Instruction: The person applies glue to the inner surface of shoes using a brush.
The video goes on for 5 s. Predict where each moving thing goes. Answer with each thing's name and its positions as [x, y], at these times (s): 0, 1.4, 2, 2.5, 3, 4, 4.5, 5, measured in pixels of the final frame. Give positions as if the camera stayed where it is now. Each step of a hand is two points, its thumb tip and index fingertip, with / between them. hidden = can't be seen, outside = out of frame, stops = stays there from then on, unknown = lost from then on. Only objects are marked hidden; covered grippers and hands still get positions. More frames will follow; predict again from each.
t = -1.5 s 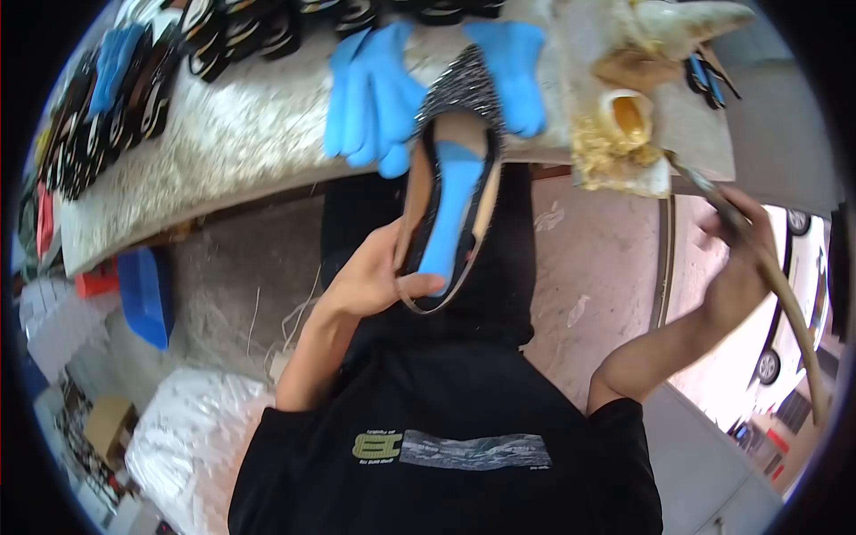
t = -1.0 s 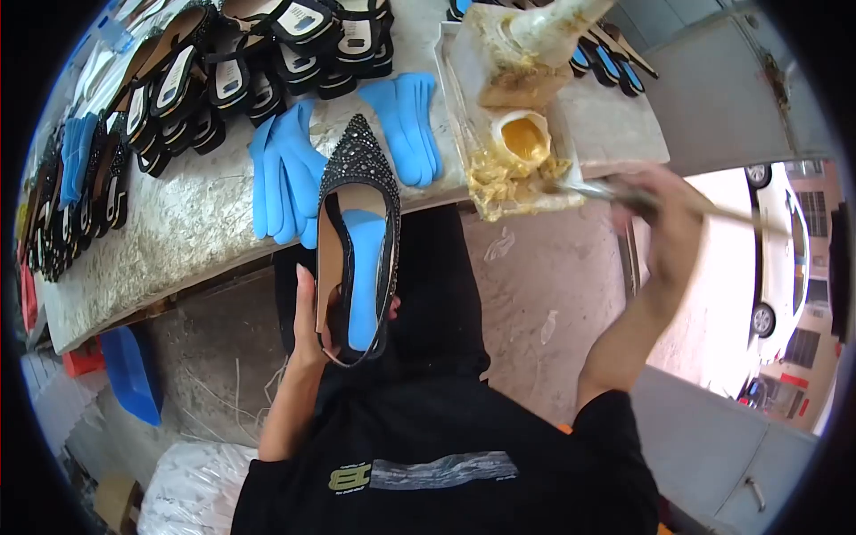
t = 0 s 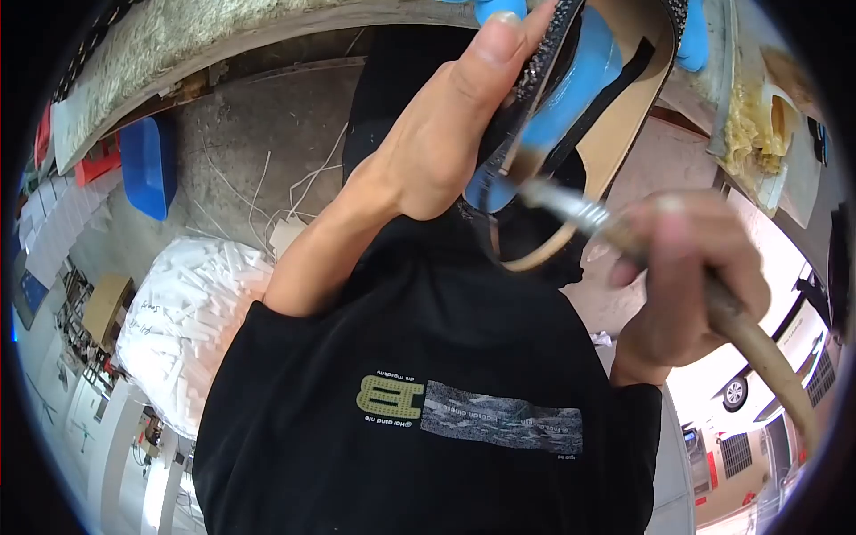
wooden-handled glue brush: [695, 288] [770, 337] [754, 323] [764, 314] [764, 359] hidden [738, 184] [757, 175]
black studded slingback shoe: hidden hidden hidden hidden hidden [595, 90] [617, 80] [588, 80]
right hand: [674, 211]/[648, 235] [786, 319]/[776, 316] [765, 300]/[754, 298] [775, 291]/[764, 290] [782, 338]/[777, 306] unknown

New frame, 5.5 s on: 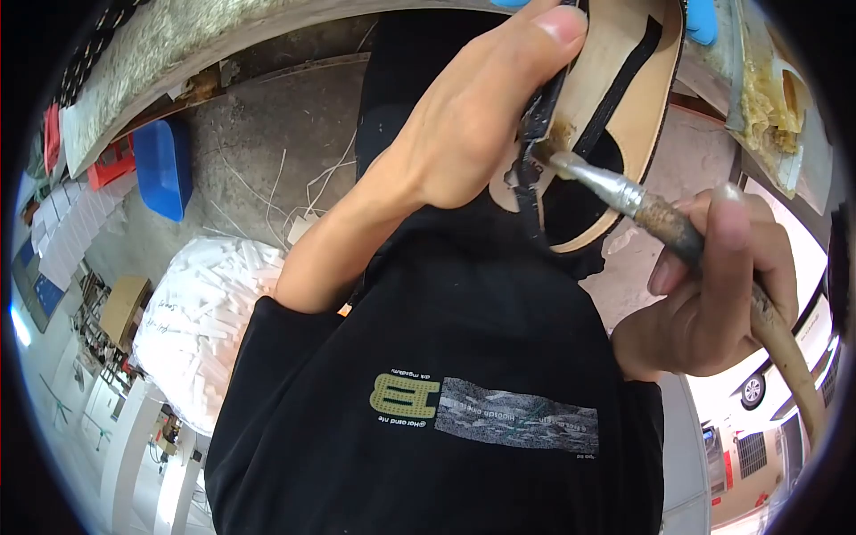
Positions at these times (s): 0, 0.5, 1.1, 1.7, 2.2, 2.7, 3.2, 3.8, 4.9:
wooden-handled glue brush: [716, 267] [699, 313] [756, 269] [726, 241] [747, 225] [725, 309] hidden hidden [559, 100]
black studded slingback shoe: [588, 94] [585, 101] [616, 56] [611, 76] [609, 64] [603, 68] [612, 65] [586, 65] [584, 68]
blue foam insole pad: hidden hidden hidden hidden hidden hidden outside hidden [565, 97]
left hand: [594, 23]/outside [574, 35]/[605, 30] [556, 63]/outside [562, 76]/outside [557, 69]/outside [541, 68]/outside [541, 98]/[579, 38] [460, 61]/[556, 103] [528, 206]/[545, 152]
right hand: [748, 215]/[707, 238] [675, 266]/[682, 274] [715, 322]/[724, 234] [730, 166]/[702, 163] [714, 120]/[736, 133] [727, 286]/[732, 286] unknown

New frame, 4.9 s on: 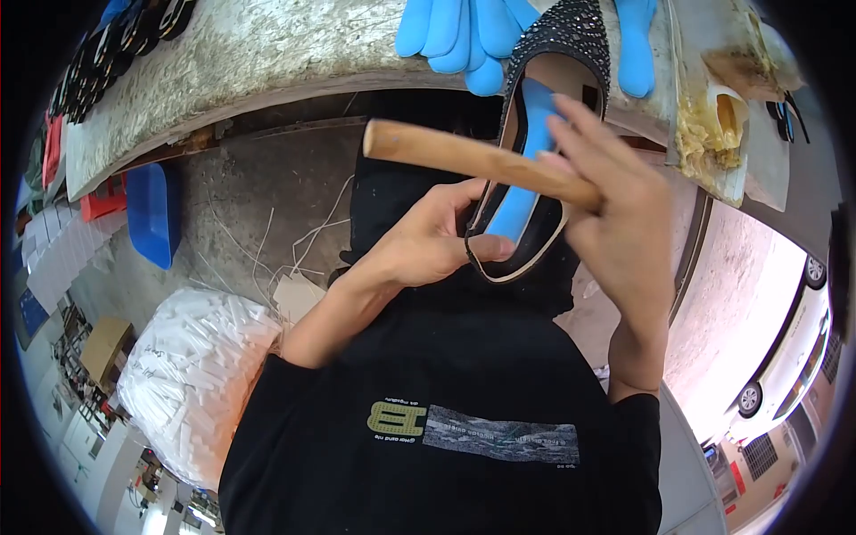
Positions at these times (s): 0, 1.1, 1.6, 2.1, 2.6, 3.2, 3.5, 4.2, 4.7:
wooden-handled glue brush: [522, 171] [804, 257] [826, 301] [662, 231] [645, 279] [700, 196] [781, 281] [764, 285] [792, 319]
black studded slingback shoe: [542, 140] [533, 122] [534, 132] [534, 142] [534, 155] [533, 144] [205, 75] [189, 60] [189, 60]
blue foam insole pad: [527, 167] [520, 170] [520, 176] [514, 168] [517, 167] [515, 168] [215, 117] [190, 93] [190, 93]
left hand: [502, 254]/[514, 211] [493, 142]/[549, 160] [490, 153]/[534, 134] [486, 139]/[512, 80] [491, 126]/[524, 95] [493, 132]/[528, 101] [152, 133]/[210, 88] outside [569, 61]/outside
right hand: [580, 167]/[564, 119] [800, 188]/[784, 174] [821, 246]/[809, 227] [615, 140]/[619, 154] [647, 218]/[623, 233] [705, 160]/[695, 146] [809, 267]/[789, 264] [750, 253]/[756, 241] [804, 265]/[795, 251]

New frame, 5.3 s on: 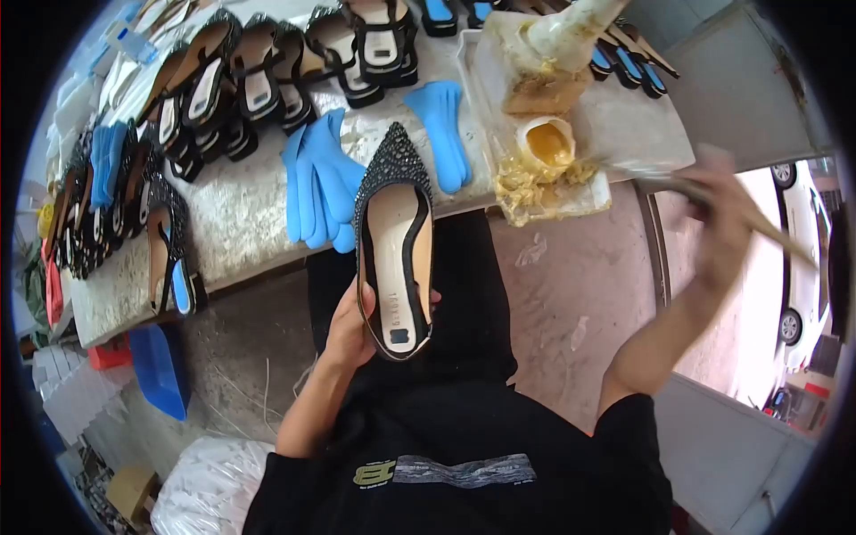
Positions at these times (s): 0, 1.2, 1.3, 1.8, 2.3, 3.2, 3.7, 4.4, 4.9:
wooden-handled glue brush: [716, 201] [459, 248] [441, 276] [421, 349] [455, 253] [463, 306] [430, 227] [522, 169] [305, 119]
black studded slingback shoe: [396, 241] [396, 282] [394, 284] [403, 284] [401, 280] [409, 267] [378, 277] [353, 266] [272, 306]
left hand: [382, 284]/[388, 242] [354, 300]/[357, 233] [343, 282]/[361, 230] [342, 278]/[358, 235] [344, 270]/[370, 230] [381, 306]/[361, 239] [331, 297]/[346, 238] [303, 300]/[324, 241] [252, 382]/[247, 322]
right hand: [714, 169]/[694, 173] [447, 215]/[437, 226] [443, 243]/[430, 255] [415, 334]/[422, 336] [446, 244]/[436, 243] [438, 276]/[435, 278] [438, 175]/[417, 168] [551, 161]/[523, 169] [330, 150]/[337, 140]

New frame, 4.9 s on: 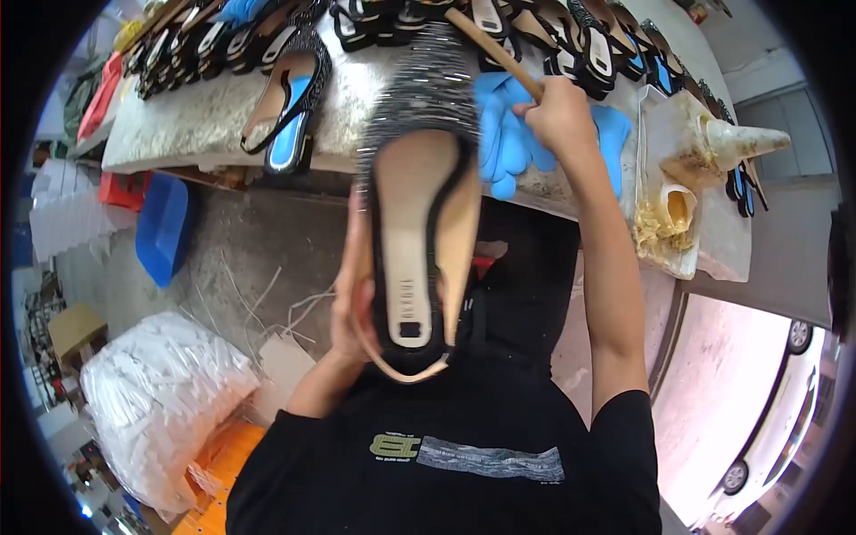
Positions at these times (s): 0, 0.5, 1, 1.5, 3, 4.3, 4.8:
wooden-handled glue brush: [515, 70] [667, 202] [517, 201] [492, 264] [626, 263] [699, 317] [666, 323]
black studded slingback shoe: [417, 207] [531, 230] [518, 240] [517, 240] [513, 249] [496, 209] [373, 102]
blue foam insole pad: [535, 134] [561, 279] [493, 254] [490, 251] [486, 263] [475, 241] [370, 134]
left hand: [363, 273]/[369, 210] [492, 247]/[511, 247] [483, 304]/[500, 268] [479, 299]/[492, 262] [463, 195]/[507, 197] [456, 241]/[462, 170] [319, 131]/[330, 100]
right hand: [522, 107]/[530, 103] [574, 248]/[592, 206] [527, 242]/[530, 224] [527, 266]/[523, 228] [600, 213]/[594, 213] [710, 304]/[701, 302] [669, 276]/[651, 280]

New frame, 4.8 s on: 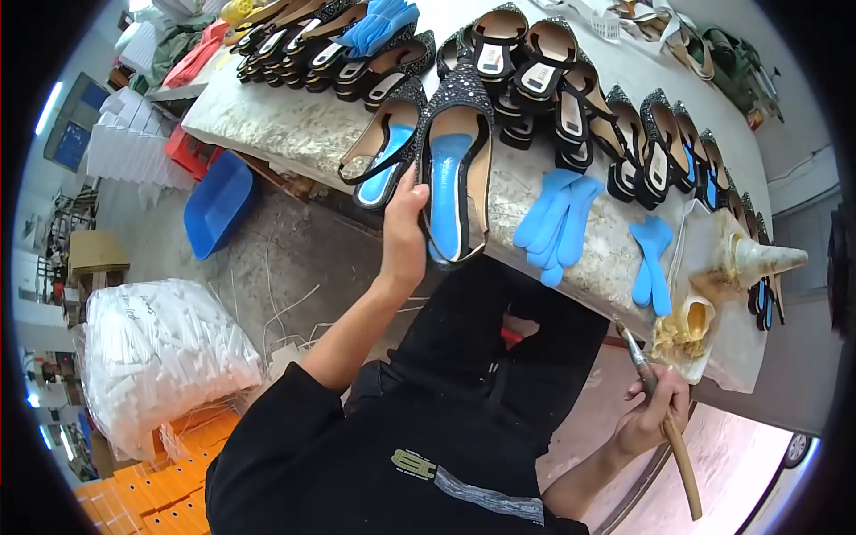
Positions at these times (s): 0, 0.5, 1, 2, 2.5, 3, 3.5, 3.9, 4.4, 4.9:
wooden-handled glue brush: [661, 415] [677, 413] [728, 421] [680, 385] [647, 350] [642, 360] [596, 407] [605, 399] [624, 389] [622, 380]
black studded slingback shoe: [456, 167] [434, 156] [422, 161] stops
black studded slingback shoe: [658, 144] [658, 144] [663, 151] [593, 330] [586, 329] [572, 341] [567, 352] [570, 350] [587, 324] [584, 333]
blue foam insole pad: [445, 194] [427, 180] [414, 174] stops
left hand: [416, 186]/[428, 160] [457, 190]/[438, 160] [655, 190]/[642, 164] [563, 306]/[581, 318] [547, 296]/[580, 304] [553, 284]/[583, 297] [551, 281]/[571, 292] [556, 283]/[579, 300] [556, 303]/[584, 291] [555, 311]/[585, 286]
right hand: [672, 375]/[656, 377] [682, 389]/[675, 385] [734, 374]/[730, 371] [699, 369]/[682, 368] [640, 311]/[633, 324] [648, 332]/[633, 345] [602, 389]/[595, 405] [596, 391]/[604, 387] [589, 402]/[615, 373] [621, 338]/[619, 339]

